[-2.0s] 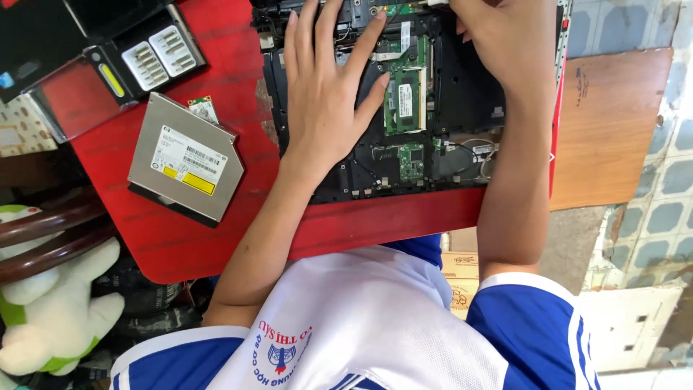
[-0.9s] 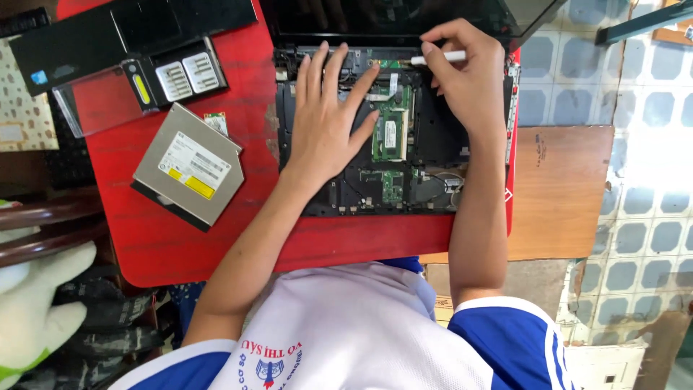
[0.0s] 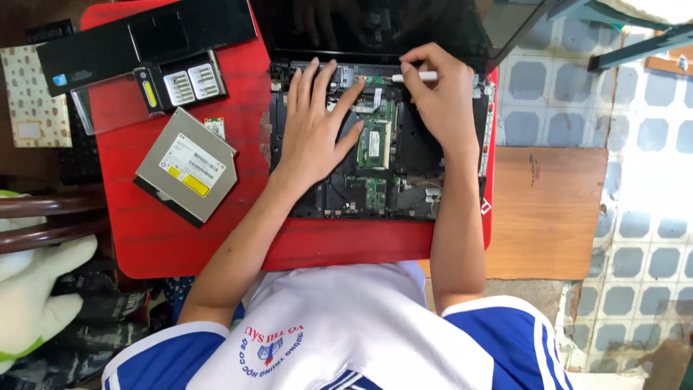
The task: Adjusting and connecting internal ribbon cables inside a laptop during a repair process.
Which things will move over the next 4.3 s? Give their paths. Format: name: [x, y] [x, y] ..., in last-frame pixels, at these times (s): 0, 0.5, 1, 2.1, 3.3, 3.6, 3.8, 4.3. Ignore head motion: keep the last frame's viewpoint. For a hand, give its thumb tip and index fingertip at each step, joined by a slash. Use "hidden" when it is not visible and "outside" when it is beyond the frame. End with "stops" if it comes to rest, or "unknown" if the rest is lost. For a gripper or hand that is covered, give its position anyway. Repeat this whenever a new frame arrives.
white screwdriver: [420, 77] [420, 77] [419, 79] [400, 83] [389, 80] [392, 76] stops
left hand: [362, 116]/[362, 80] [363, 117]/[364, 80] [362, 117]/[364, 80] [361, 115]/[362, 79] [356, 113]/[354, 101] [355, 113]/[347, 112] [355, 113]/[344, 112] [350, 109]/[340, 109]
right hand: [406, 66]/[400, 66] [405, 64]/[401, 65] [409, 65]/[404, 65] [386, 71]/[388, 65] [375, 74]/[371, 73] [379, 71]/[375, 70] [385, 66]/[380, 65] [385, 68]/[380, 68]

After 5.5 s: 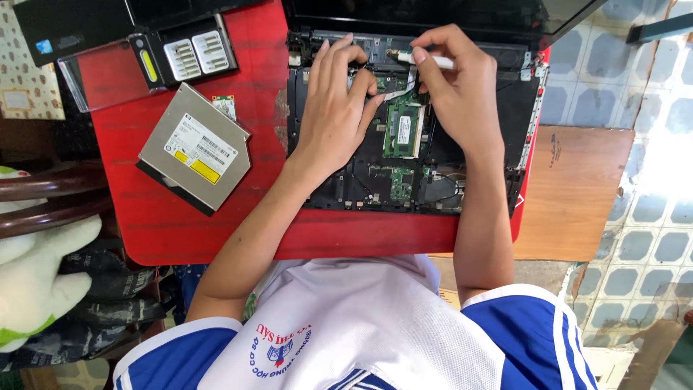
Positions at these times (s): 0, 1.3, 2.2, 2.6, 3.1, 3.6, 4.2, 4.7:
white screwdriver: [431, 61] [450, 56] [445, 57] [445, 59] stops
left hand: [380, 90]/[368, 92] [380, 91]/[370, 92] [377, 91]/[368, 90] [379, 90]/[368, 90] [377, 89]/[368, 88] [378, 91]/[370, 90] [382, 92]/[377, 88] [385, 96]/[391, 89]
right hand: [418, 51]/[414, 50] [437, 38]/[434, 51] [438, 45]/[438, 60] [432, 40]/[432, 55] [431, 41]/[452, 71] [438, 40]/[455, 67] [433, 43]/[429, 49] [429, 47]/[429, 52]

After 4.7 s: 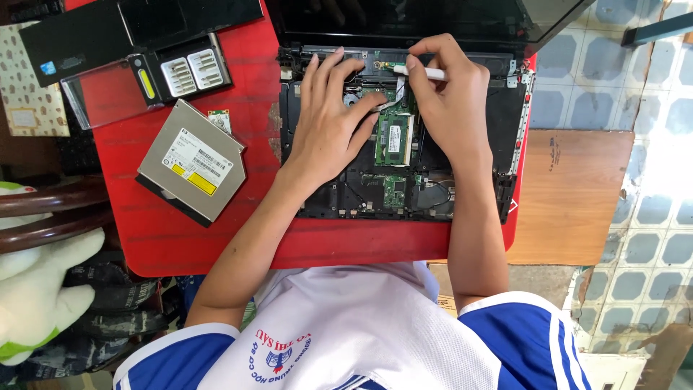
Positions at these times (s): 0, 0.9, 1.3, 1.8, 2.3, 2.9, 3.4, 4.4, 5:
white screwdriver: [426, 73] [411, 78] [410, 89] [398, 108] [400, 99] [399, 101] [398, 103] [396, 104] [394, 112]
white ribbon cable: [393, 102] [383, 93] [379, 94] [380, 97] stops
left hand: [373, 107]/[379, 99] [370, 96]/[362, 96] [374, 100]/[368, 96] [367, 95]/[366, 92] [367, 95]/[367, 92] [365, 93]/[366, 92] [364, 94]/[362, 99] stops
right hand: [413, 59]/[413, 63] [393, 68]/[393, 78] [390, 84]/[382, 89] [376, 100]/[377, 86] [381, 96]/[384, 96] [392, 95]/[386, 96] [388, 98]/[383, 97] [381, 98]/[387, 91] [397, 111]/[390, 101]

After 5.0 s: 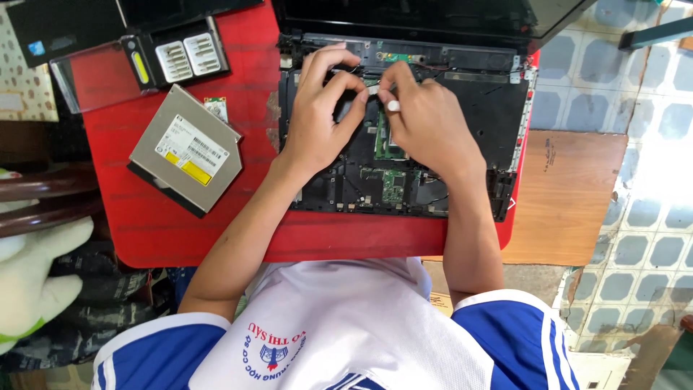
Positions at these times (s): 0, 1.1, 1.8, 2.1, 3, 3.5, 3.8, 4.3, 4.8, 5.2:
white screwdriver: [393, 106] [407, 100] [412, 100] [413, 100] [414, 96] [401, 108] [396, 110] [394, 110] [392, 110] [401, 104]
right hand: [396, 105]/[389, 95] [409, 100]/[399, 93] [410, 95]/[400, 91] [412, 96]/[400, 90] [402, 77]/[402, 74] [385, 90]/[388, 88] [379, 94]/[386, 87] [381, 92]/[386, 92] stops

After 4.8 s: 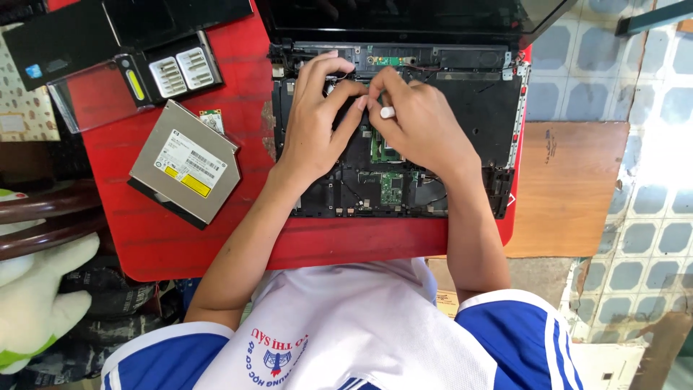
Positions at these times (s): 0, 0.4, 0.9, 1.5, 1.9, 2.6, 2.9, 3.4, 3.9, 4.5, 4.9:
left hand: [362, 95]/[362, 93] [361, 97]/[359, 98] [362, 98]/[362, 60] [360, 98]/[355, 98] [359, 100]/[355, 98] [356, 100]/[363, 90] [360, 99]/[357, 102] [354, 97]/[352, 103] [354, 100]/[355, 96] [359, 100]/[358, 98] [356, 97]/[357, 104]
right hand: [372, 101]/[377, 97] [375, 100]/[378, 98] [374, 97]/[386, 88] [386, 100]/[385, 99] [387, 97]/[386, 95] [367, 105]/[390, 105] [369, 102]/[385, 95] [373, 100]/[377, 97] [370, 96]/[373, 96] [370, 99]/[373, 100] [372, 101]/[373, 103]

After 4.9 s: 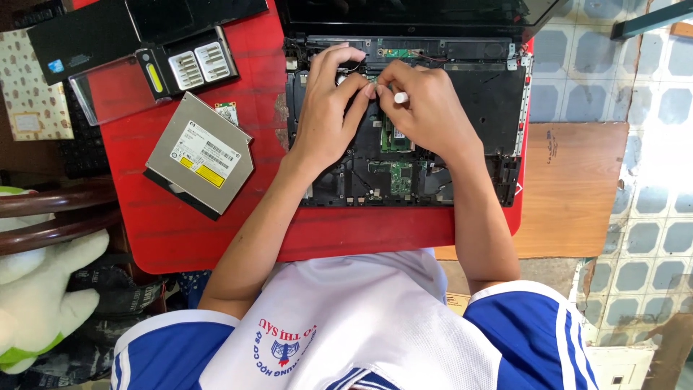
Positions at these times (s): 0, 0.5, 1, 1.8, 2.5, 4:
white screwdriver: [401, 97] [405, 97] [411, 86] [407, 111] [392, 100] [395, 90]
right hand: [383, 88]/[384, 90] [379, 89]/[383, 92] [377, 84]/[383, 94] [359, 108]/[363, 114] [380, 88]/[387, 84] [376, 76]/[381, 74]

